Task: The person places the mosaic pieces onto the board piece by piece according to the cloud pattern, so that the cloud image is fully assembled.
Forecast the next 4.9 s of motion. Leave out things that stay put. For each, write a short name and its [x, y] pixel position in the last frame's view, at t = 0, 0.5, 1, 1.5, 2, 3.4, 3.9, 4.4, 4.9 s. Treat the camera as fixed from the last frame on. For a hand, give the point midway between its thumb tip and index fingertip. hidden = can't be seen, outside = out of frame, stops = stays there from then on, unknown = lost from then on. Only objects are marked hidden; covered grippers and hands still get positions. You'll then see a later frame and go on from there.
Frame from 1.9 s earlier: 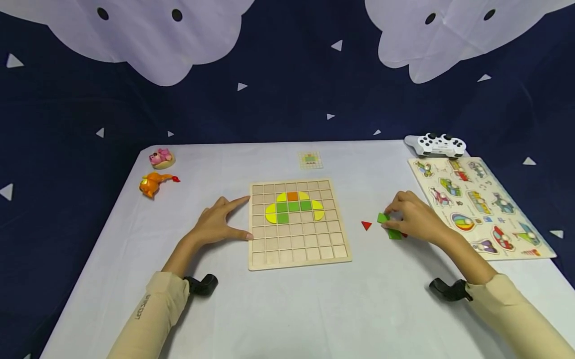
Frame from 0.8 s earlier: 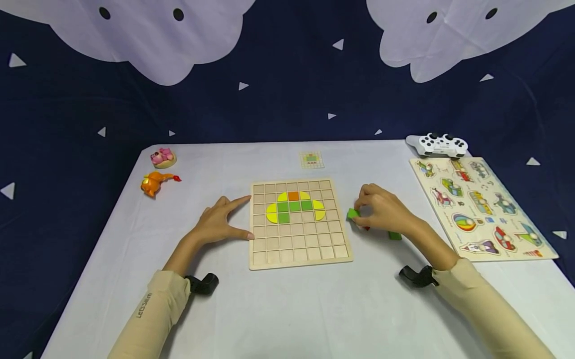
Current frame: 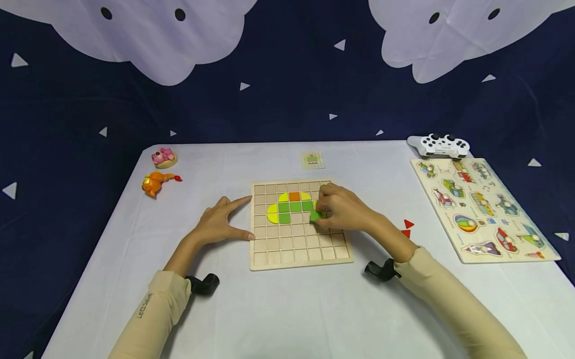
green square tile: [315, 216] [302, 218] stops
green square tile: [396, 235] [396, 235] [396, 235] [396, 235] [396, 235] [396, 235] [396, 234] [385, 231] [359, 227]
right hand: [318, 219] [303, 221] [302, 221] [299, 221] [299, 220] [390, 231] [397, 237] [387, 235] [362, 230]

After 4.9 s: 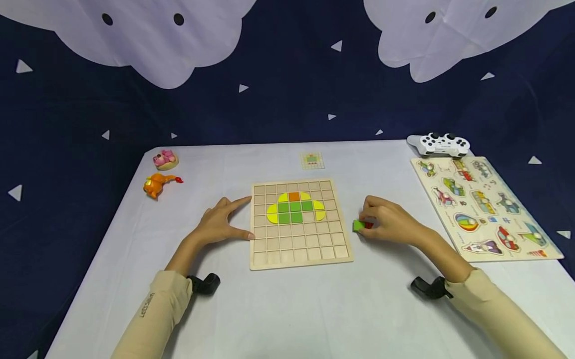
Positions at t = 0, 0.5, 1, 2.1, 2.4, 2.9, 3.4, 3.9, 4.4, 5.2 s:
green square tile: [358, 226] [341, 221] [323, 219] [308, 216] stops
red triangle tile: [407, 223] [407, 223] [407, 223] [407, 223] [407, 223] [407, 223] [407, 223] [407, 223] [407, 221] [384, 217]
right hand: [361, 229] [343, 224] [325, 222] [310, 220] [310, 220] [336, 218] [385, 215] [407, 221] [409, 223] [385, 220]

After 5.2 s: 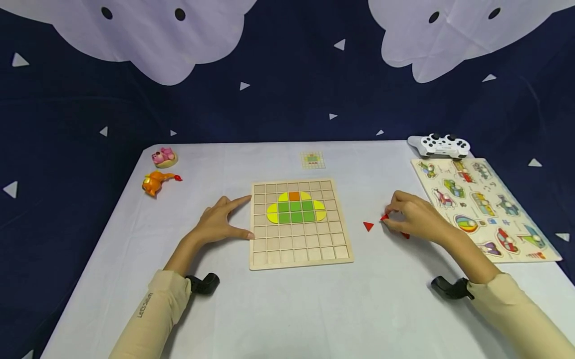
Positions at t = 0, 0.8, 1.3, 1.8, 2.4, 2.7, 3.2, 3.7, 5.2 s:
red triangle tile: [385, 217] [320, 223] [291, 229] [285, 232] stops
red triangle tile: [368, 226] [368, 226] [368, 226] [368, 226] [368, 226] [368, 226] [368, 226] [368, 226] [343, 223]
right hand: [386, 220] [322, 226] [292, 230] [285, 233] [285, 234] [290, 234] [339, 222] [370, 224] [345, 226]

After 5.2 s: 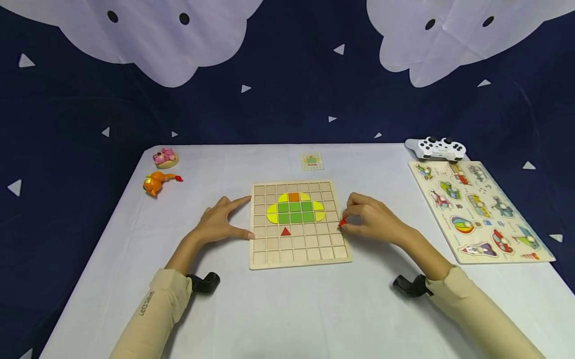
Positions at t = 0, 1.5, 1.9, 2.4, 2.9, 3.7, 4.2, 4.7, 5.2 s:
red triangle tile: [342, 223] [297, 229] stops
red triangle tile: [403, 234] [403, 234] [403, 234] [403, 234] [403, 234] [403, 232] [392, 230] [359, 226] hidden
right hand: [344, 226] [298, 232] [300, 232] [342, 227] [387, 230] [405, 236] [393, 233] [363, 228] unknown

